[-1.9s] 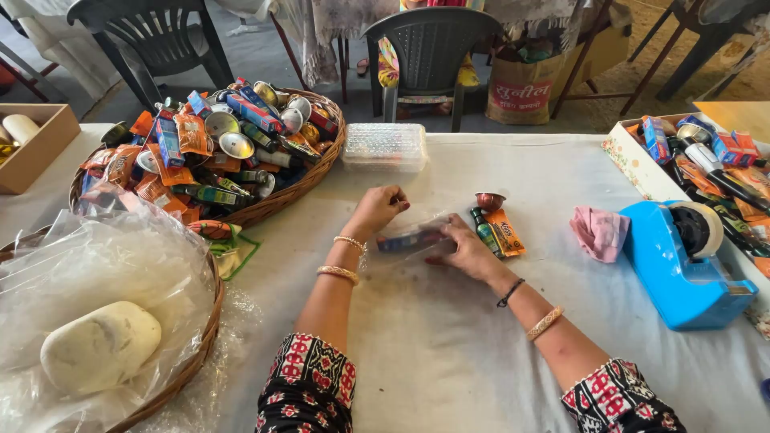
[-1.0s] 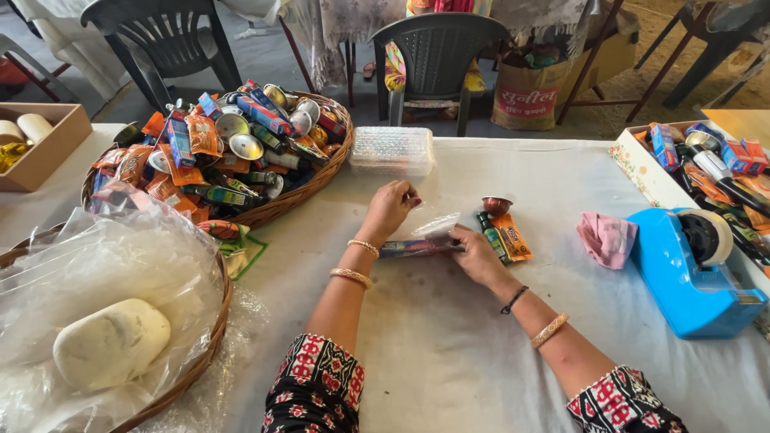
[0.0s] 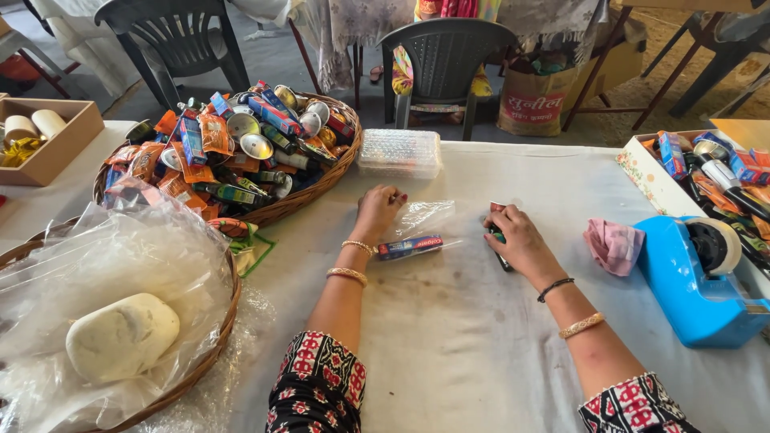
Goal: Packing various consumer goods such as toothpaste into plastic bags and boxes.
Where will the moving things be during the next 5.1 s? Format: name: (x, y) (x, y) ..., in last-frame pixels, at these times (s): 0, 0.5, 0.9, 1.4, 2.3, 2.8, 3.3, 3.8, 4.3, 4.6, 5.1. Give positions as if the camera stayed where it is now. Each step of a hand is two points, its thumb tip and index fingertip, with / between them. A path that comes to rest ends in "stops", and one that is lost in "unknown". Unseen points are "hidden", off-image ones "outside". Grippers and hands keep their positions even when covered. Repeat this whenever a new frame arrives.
small dark green bottle: (498, 244) (504, 237) (519, 212) (483, 216) (416, 230) (407, 231) stops
orange sachet: (524, 240) (524, 240) (524, 240) (524, 240) (524, 240) (524, 240) (512, 241) (455, 218) (415, 214) (402, 217) (402, 217)
right hand: (486, 238)/(488, 223) (491, 236)/(494, 207) (526, 198)/(537, 184) (501, 213)/(505, 201) (465, 225)/(456, 210) (481, 217)/(471, 197) (500, 252)/(513, 223) (474, 213)/(472, 202) (452, 211)/(456, 196) (445, 214)/(438, 191) (460, 203)/(455, 187)

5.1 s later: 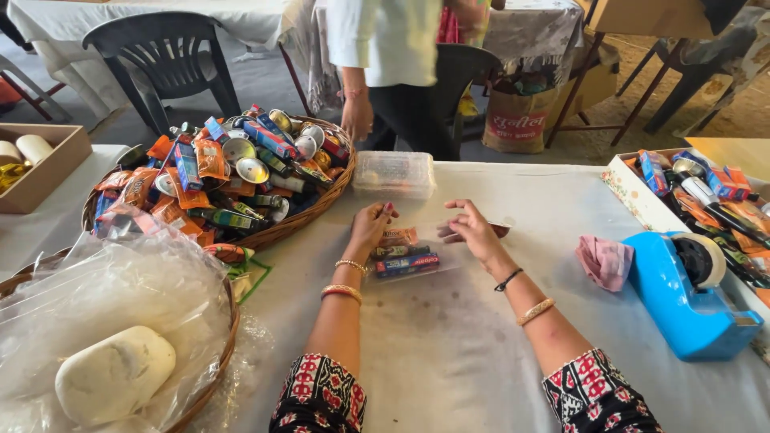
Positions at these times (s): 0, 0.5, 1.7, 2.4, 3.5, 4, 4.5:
small clear plastic bag: (411, 251) (411, 251) (405, 249) (405, 250) (399, 256) (392, 255) (386, 254)
small copper-brown cup: (499, 230) (487, 223) (417, 241) stops
left hand: (392, 205)/(395, 216) (392, 208)/(395, 218) (391, 206)/(393, 216) (434, 243)/(435, 227) (422, 231)/(421, 205) (406, 223)/(409, 213) (415, 207)/(421, 206)
right hand: (451, 222)/(445, 206) (481, 228)/(484, 221) (445, 223)/(437, 229) (442, 240)/(445, 224) outside outside outside

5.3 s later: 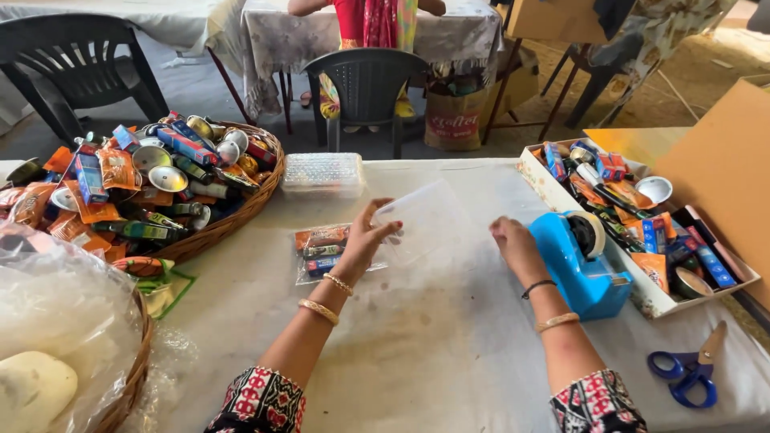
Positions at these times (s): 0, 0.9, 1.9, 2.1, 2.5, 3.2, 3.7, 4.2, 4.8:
clear plastic box with hinged lid: (436, 223) (446, 238) (451, 231) (453, 236) (427, 226) (416, 241) (415, 235) (360, 197) (325, 180)
pink cloth: hidden (427, 236) (469, 240) (468, 239) (469, 242) (412, 264) (415, 278) (501, 239) (524, 239)
left hand: (400, 224)/(395, 202) (414, 242)/(414, 222) (435, 271)/(435, 222) (435, 266)/(434, 223) (393, 212)/(396, 208) (377, 209)/(384, 220) (371, 204)/(378, 220) (302, 169)/(317, 186) (256, 165)/(277, 178)
right hand: (497, 230)/(495, 223) (405, 268)/(413, 226) (508, 215)/(473, 211) (518, 217)/(481, 203) (497, 240)/(469, 202) (400, 296)/(390, 268) (414, 299)/(409, 300) (499, 225)/(494, 218) (373, 230)/(377, 222)

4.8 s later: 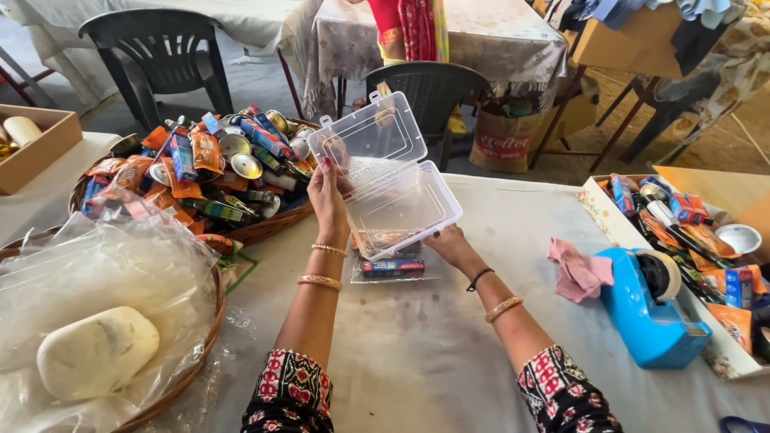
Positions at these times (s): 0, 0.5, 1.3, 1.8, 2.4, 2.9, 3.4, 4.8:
small clear plastic bag: (392, 256) (417, 241) (486, 237) (450, 252) (457, 259) (455, 256) (453, 256) (466, 261)
blue and red toothpaste box: (392, 268) (392, 268) (495, 256) (456, 267) (457, 272) (451, 271) (448, 270) (459, 270)
small dark green bottle: hidden hidden (473, 241) (436, 259) hidden hidden hidden hidden
orange sachet: (375, 242) (375, 242) (464, 226) (428, 245) (442, 251) (438, 247) (438, 247) hidden
small copper-brown cup: (407, 244) (407, 244) (507, 220) (467, 242) (468, 253) (465, 251) (461, 250) hidden
clear plastic box with hinged lid: (387, 180) (393, 188) (438, 240) stops
left hand: (325, 159)/(342, 173) (333, 160)/(348, 175) (403, 209)/(391, 204) (436, 221)/(420, 215) (434, 276)/(431, 234) (424, 271)/(430, 234) (411, 263)/(420, 237) (439, 273)/(460, 250)
right hand: (423, 236)/(427, 228) (451, 222)/(454, 213) (509, 198)/(512, 196) (467, 222)/(469, 221) (471, 251)/(469, 228) (478, 273)/(467, 233) (477, 281)/(453, 237) (476, 279)/(471, 255)

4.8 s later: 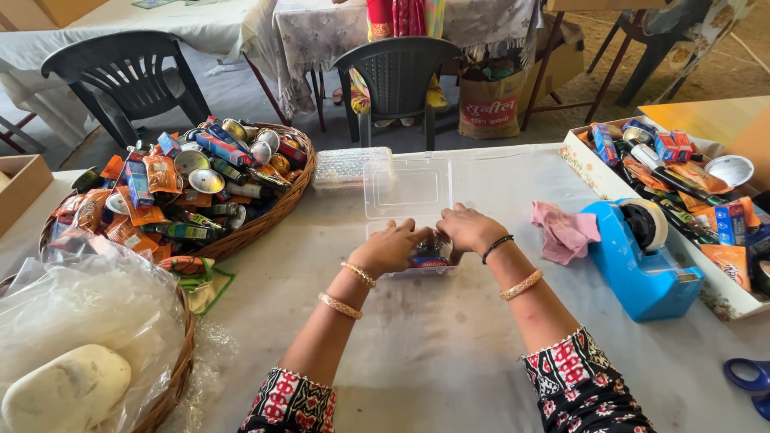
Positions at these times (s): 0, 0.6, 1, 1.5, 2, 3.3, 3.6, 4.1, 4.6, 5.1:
small clear plastic bag: (428, 250) (414, 252) (411, 251) (417, 253) (417, 253) (417, 253) (417, 253) (417, 253) (452, 236) (465, 237)
blue and red toothpaste box: (428, 260) (416, 264) (419, 263) (419, 263) (419, 263) (419, 263) (419, 263) (419, 263) (450, 251) (467, 247)
clear plastic box with hinged lid: (410, 226) (410, 226) (413, 230) (416, 238) (418, 251) (419, 252) (420, 251) (428, 244) (458, 237) (463, 238)
left hand: (413, 265)/(431, 238) (386, 268)/(398, 238) (392, 200)/(364, 179) (368, 188)/(386, 201) (401, 245)/(396, 230) (398, 288)/(423, 227) (398, 288)/(424, 228) (399, 280)/(421, 227) (430, 277)/(415, 206) (443, 264)/(417, 218)
right hand: (454, 265)/(446, 241) (454, 266)/(449, 237) (450, 252)/(449, 243) (453, 251)/(455, 242) (469, 238)/(461, 241) (448, 284)/(445, 250) (449, 283)/(445, 252) (446, 268)/(441, 233) (492, 266)/(497, 235) (508, 256)/(519, 232)

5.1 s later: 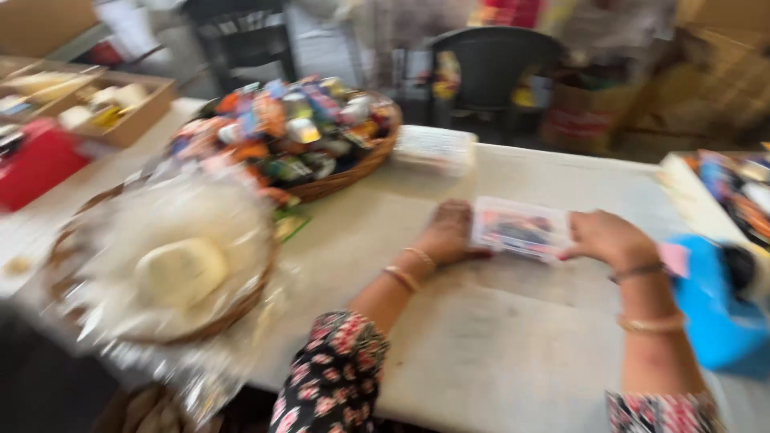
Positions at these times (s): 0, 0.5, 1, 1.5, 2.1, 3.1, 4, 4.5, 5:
small clear plastic bag: (520, 230) (494, 233) stops
clear plastic box with hinged lid: (520, 230) (489, 234) stops
wicker basket of plastic bags: (166, 259) (166, 259) (166, 259) (181, 265) (193, 259) (196, 255) (201, 251) (198, 247) (209, 257)
bubble wrap sheet: (199, 367) (199, 367) (199, 367) (172, 378) (181, 395) (222, 383) (236, 374) (229, 376) (223, 381)
left hand: (491, 255)/(470, 206) (426, 364)/(422, 304) (245, 373)/(230, 372) (242, 384)/(223, 374) outside (171, 343)/(148, 336) (185, 350)/(187, 344) (182, 383)/(186, 379) (127, 344)/(109, 339)
right hand: (560, 257)/(575, 235) (538, 243)/(550, 225) (357, 306)/(347, 273) (252, 323)/(232, 302) (264, 310)/(244, 293) (270, 290)/(257, 274) (272, 283)/(264, 262) (271, 278)/(269, 255) (286, 293)/(276, 277)

